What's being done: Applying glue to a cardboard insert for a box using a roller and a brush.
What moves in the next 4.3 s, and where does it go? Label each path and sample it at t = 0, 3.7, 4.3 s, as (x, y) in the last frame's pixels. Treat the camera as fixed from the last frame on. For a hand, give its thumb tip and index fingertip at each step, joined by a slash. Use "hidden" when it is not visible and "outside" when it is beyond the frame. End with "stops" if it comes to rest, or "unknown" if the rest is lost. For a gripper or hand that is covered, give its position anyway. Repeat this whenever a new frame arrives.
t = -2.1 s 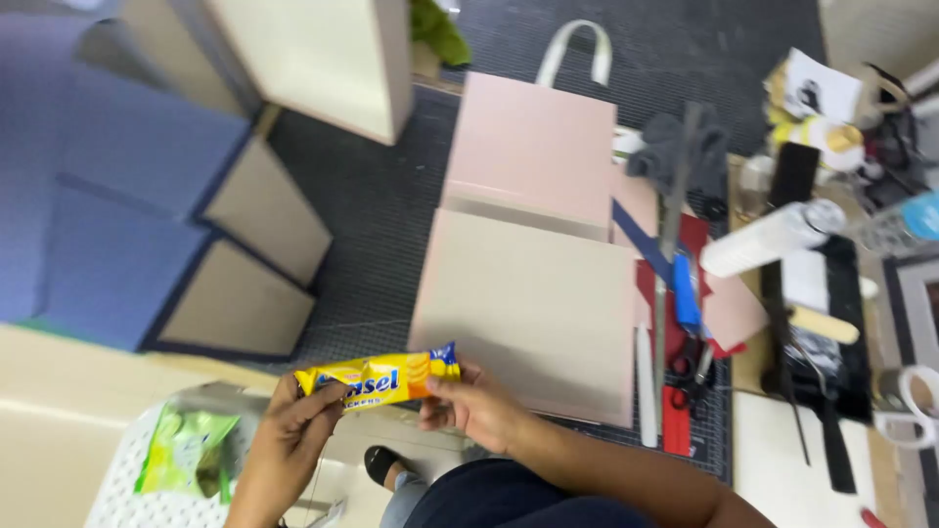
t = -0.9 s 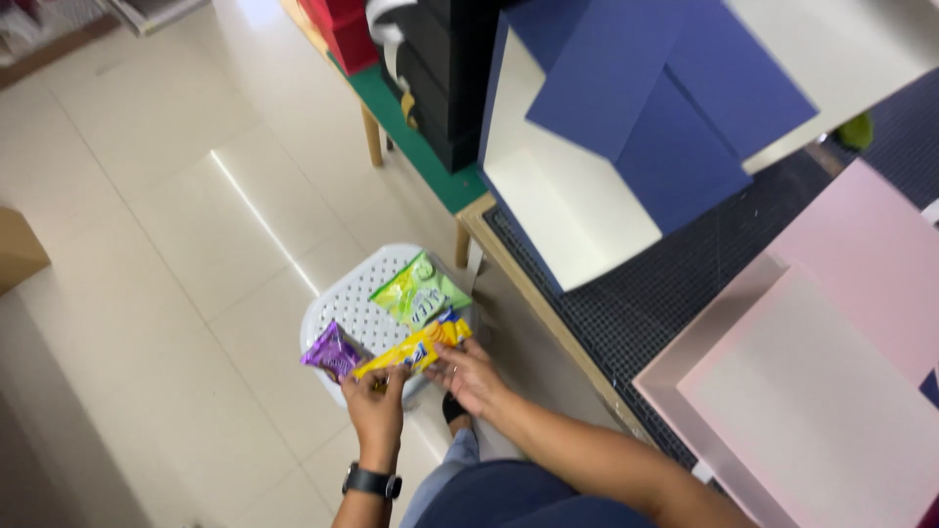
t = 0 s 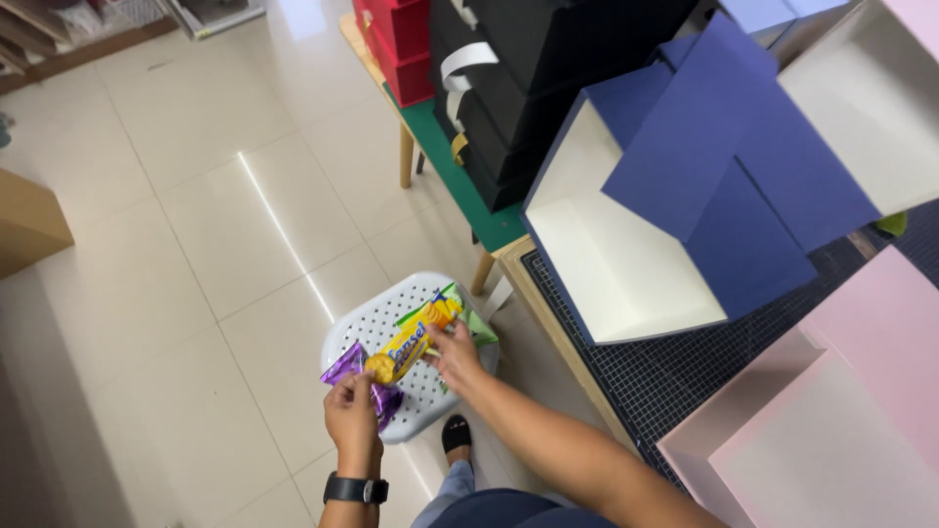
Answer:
left hand: (367, 375)/(359, 404) outside outside
right hand: (427, 325)/(436, 316) outside outside

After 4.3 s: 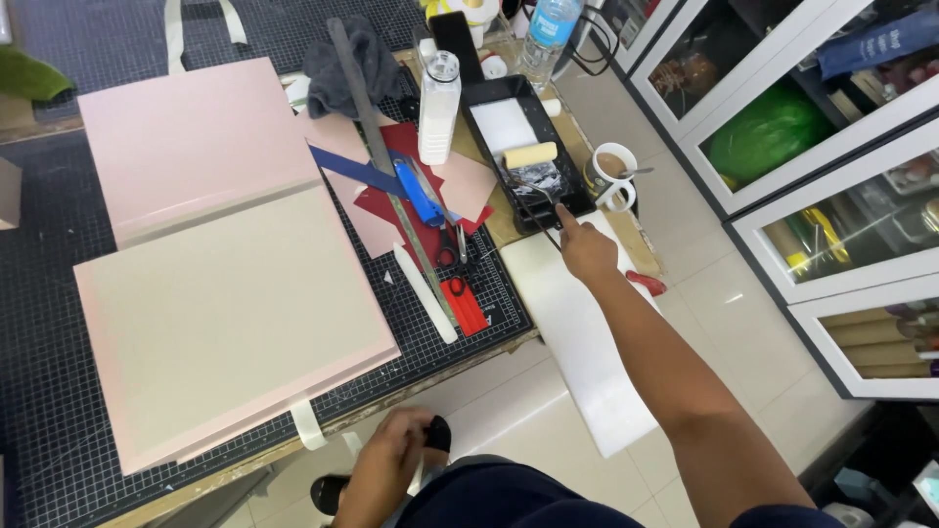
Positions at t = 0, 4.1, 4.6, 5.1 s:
yellow foam roller with black handle: (543, 194) (557, 180) (278, 329) (243, 304)
right hand: (564, 229)/(560, 205) (582, 234)/(583, 210) (348, 392)/(342, 358) (289, 372)/(295, 338)

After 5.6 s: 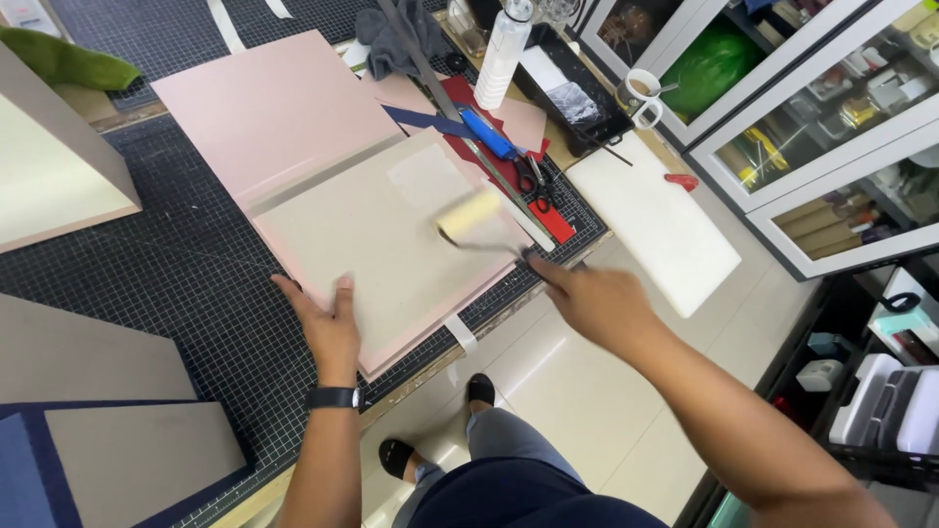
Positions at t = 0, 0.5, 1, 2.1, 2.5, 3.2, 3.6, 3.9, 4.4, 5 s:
yellow foam roller with black handle: (486, 246) (511, 271) (490, 234) (457, 201) (463, 240) (375, 202) (377, 224) (393, 273) (351, 231) (364, 303)
left hand: (346, 281)/(271, 276) (347, 280)/(278, 275) (341, 283)/(281, 273) (347, 285)/(282, 275) (348, 287)/(283, 276) (345, 283)/(282, 275) (346, 282)/(283, 272) (346, 283)/(281, 273) (396, 328)/(311, 313) (394, 326)/(306, 309)
right hand: (548, 291)/(534, 270) (582, 321)/(564, 294) (550, 276)/(534, 252) (515, 227)/(497, 205) (528, 272)/(505, 246) (440, 254)/(421, 226) (443, 268)/(424, 240) (457, 308)/(435, 274) (416, 284)/(396, 250) (423, 350)/(402, 310)

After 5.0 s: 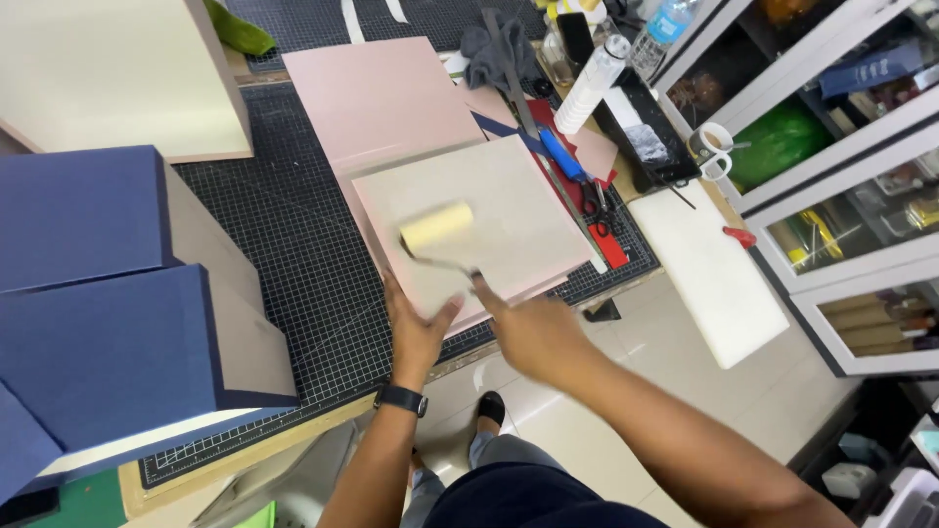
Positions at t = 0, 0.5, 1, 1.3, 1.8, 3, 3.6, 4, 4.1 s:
yellow foam roller with black handle: (446, 264) (433, 272) (423, 262) (405, 223) (410, 236) (477, 268) (508, 303) (505, 275) (530, 305)
right hand: (492, 315)/(475, 279) (482, 324)/(466, 290) (471, 314)/(456, 280) (449, 284)/(437, 251) (450, 283)/(438, 248) (529, 319)/(518, 287) (559, 357)/(546, 324) (555, 335)/(540, 303) (592, 366)/(575, 332)

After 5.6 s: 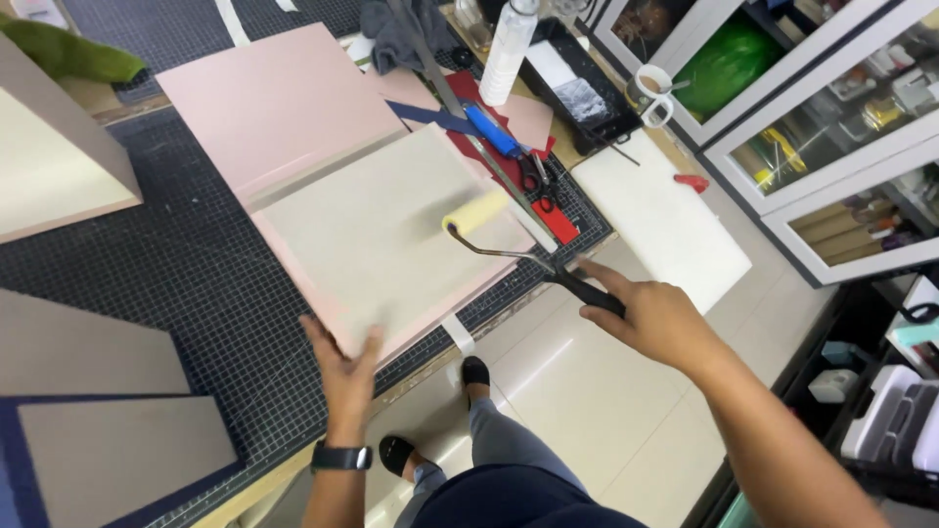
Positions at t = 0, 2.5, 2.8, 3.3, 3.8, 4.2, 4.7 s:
yellow foam roller with black handle: (512, 254) (607, 67) (604, 61) (610, 75) (612, 87) (634, 64) (522, 239)
right hand: (583, 308)/(578, 270) (634, 89)/(621, 78) (633, 83)/(620, 76) (640, 82)/(630, 76) (641, 98)/(630, 89) (668, 107)/(661, 86) (598, 217)/(575, 209)

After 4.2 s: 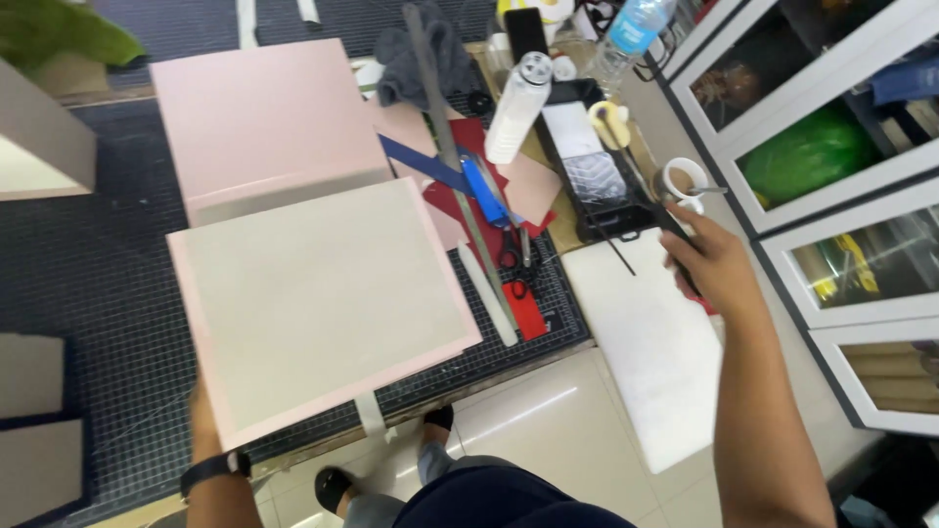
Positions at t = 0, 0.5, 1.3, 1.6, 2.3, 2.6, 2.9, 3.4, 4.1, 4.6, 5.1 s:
yellow foam roller with black handle: (638, 176) (412, 369) (404, 338) (352, 348) (282, 365) (311, 365) (286, 376) (248, 411) (260, 410) (241, 417) (343, 382)
left hand: (208, 363)/(247, 359) (208, 338)/(236, 337) (220, 335)/(242, 339) (211, 336)/(232, 339) (204, 333)/(231, 338) (216, 336)/(238, 340) (214, 336)/(237, 340) (215, 335)/(238, 338) (217, 334)/(240, 336) (210, 334)/(235, 337) (205, 338)/(224, 362)
right hand: (664, 239)/(665, 209) (504, 373)/(479, 355) (480, 313)/(451, 305) (435, 320)/(401, 314) (371, 338)/(345, 330) (387, 338)/(363, 333) (362, 349)/(335, 345) (342, 366)/(312, 361) (345, 376)/(315, 368) (340, 385)/(306, 375) (431, 356)/(387, 347)

